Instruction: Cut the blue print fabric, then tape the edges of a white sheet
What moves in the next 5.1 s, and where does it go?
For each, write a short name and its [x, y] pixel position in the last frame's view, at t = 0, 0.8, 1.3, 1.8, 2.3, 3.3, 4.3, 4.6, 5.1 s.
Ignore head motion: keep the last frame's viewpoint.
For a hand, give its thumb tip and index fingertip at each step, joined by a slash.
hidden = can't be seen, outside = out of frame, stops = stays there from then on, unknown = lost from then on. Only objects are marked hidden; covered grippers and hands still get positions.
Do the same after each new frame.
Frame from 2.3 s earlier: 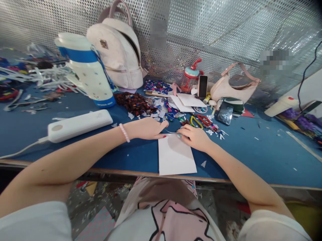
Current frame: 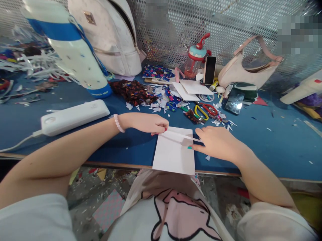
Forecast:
left hand: [163, 131]/[160, 134] [165, 135]/[161, 138] [160, 127]/[157, 129] [158, 136]/[154, 132] [158, 133]/[155, 131] [151, 121]/[156, 134] [149, 127]/[156, 139] [148, 127]/[156, 138] [146, 128]/[155, 138]
right hand: [190, 146]/[199, 138] [174, 138]/[172, 137] [176, 134]/[174, 135] [170, 131]/[169, 132] [169, 129]/[169, 131] [171, 128]/[169, 130] [170, 126]/[166, 128] [170, 129]/[166, 132] [170, 129]/[167, 132]

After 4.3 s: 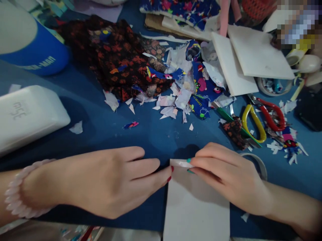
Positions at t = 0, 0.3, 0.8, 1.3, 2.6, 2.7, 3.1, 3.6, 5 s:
left hand: [153, 186]/[166, 182] [150, 187]/[166, 180] [145, 193]/[163, 183] [143, 190]/[155, 185] [141, 195]/[155, 189] [140, 196]/[155, 191] [138, 197]/[153, 190] [138, 192]/[159, 184] [144, 183]/[162, 178]
right hand: [195, 168]/[187, 168] [195, 171]/[184, 171] [196, 174]/[186, 173] [197, 183]/[188, 175] [199, 176]/[187, 170] [199, 175]/[187, 170] [198, 172]/[186, 170] [198, 174]/[186, 170] [202, 175]/[186, 170]

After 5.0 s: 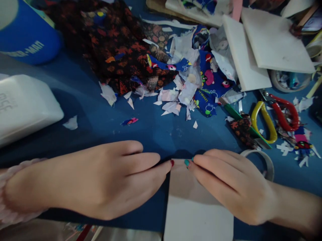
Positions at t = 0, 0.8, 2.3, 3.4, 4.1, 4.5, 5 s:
thin white tape roll: [256, 168] [256, 168] [256, 168] [294, 175] [277, 209] [273, 205] [269, 205]
left hand: [143, 185]/[162, 179] [145, 182]/[166, 176] [157, 178]/[171, 183] [188, 165]/[183, 165] [187, 165]/[180, 167] [182, 166]/[183, 165] [177, 167]/[183, 163]
right hand: [206, 178]/[189, 171] [211, 181]/[189, 176] [216, 177]/[194, 173] [223, 168]/[215, 173] [225, 175]/[228, 180] [223, 172]/[230, 176] [224, 170]/[228, 175]

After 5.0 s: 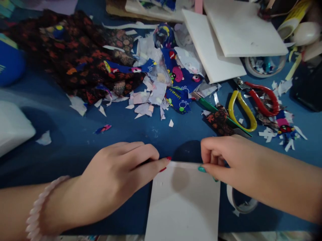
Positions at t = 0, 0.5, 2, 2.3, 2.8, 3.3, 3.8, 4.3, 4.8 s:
white foam sheet: [184, 207] [184, 207] [184, 207] [184, 207] [179, 207] [179, 202] stops
thin white tape roll: [243, 195] [243, 194] [256, 195] [258, 201] [256, 211] [263, 222] [271, 218] [260, 217] [264, 225]
left hand: [156, 168]/[164, 163] [154, 168]/[164, 163] [158, 181]/[170, 174] [162, 192]/[164, 180] [172, 182]/[175, 165] [178, 178]/[190, 161] [180, 182]/[189, 164] [183, 186]/[194, 164] [186, 190]/[202, 168]
right hand: [209, 165]/[211, 169] [208, 165]/[211, 170] [221, 166]/[220, 162] [223, 168]/[220, 166] [212, 169]/[215, 167] [209, 167]/[219, 171] [208, 163]/[217, 168] [209, 162]/[217, 167] [209, 167]/[220, 169]

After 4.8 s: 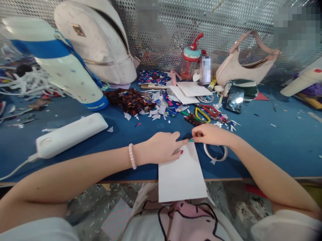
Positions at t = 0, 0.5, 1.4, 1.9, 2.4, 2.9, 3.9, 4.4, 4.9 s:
white foam sheet: [181, 171] [180, 171] [176, 142] [175, 130] [172, 134] [170, 134] [167, 135] stops
thin white tape roll: [215, 148] [217, 149] [223, 146] [220, 148] [210, 148] stops
green craft knife: [189, 116] [189, 116] [189, 116] [189, 116] [189, 116] [199, 116] [207, 129] [210, 130] [236, 196]
left hand: [181, 151]/[188, 141] [177, 143]/[181, 141] [179, 124]/[179, 110] [172, 148]/[175, 153] [174, 159]/[177, 154] [170, 156]/[181, 155] [169, 158]/[180, 157] [173, 156]/[183, 153] [177, 150]/[180, 151]
right hand: [192, 141]/[198, 141] [193, 142]/[194, 141] [210, 129]/[206, 129] [202, 149]/[201, 141] [201, 121]/[199, 120] [205, 116]/[202, 117] [217, 111]/[210, 110] [207, 127]/[204, 124] [212, 179]/[208, 175]

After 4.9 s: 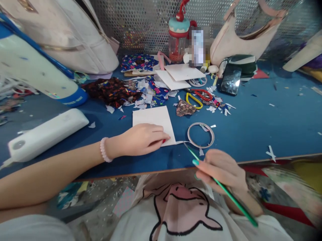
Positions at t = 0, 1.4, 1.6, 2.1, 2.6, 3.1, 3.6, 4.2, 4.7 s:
white foam sheet: [153, 125] [153, 125] [153, 125] [153, 125] [153, 125] [153, 125] [153, 125] [151, 131] [151, 131]
green craft knife: [221, 185] [191, 182] [189, 183] [186, 183] [188, 186] [196, 197] [175, 173] [169, 174] [171, 169]
left hand: [164, 141]/[169, 141] [164, 142]/[174, 139] [165, 142]/[174, 139] [164, 145]/[173, 139] [165, 144]/[172, 139] [165, 145]/[172, 139] [165, 147]/[170, 143] [163, 156]/[167, 153] [164, 156]/[171, 153]
right hand: [197, 169]/[192, 165] [185, 168]/[183, 179] [185, 170]/[182, 181] [184, 170]/[181, 179] [186, 172]/[186, 186] [194, 176]/[187, 178] [189, 147]/[183, 143] [194, 146]/[182, 145] [195, 144]/[186, 140]

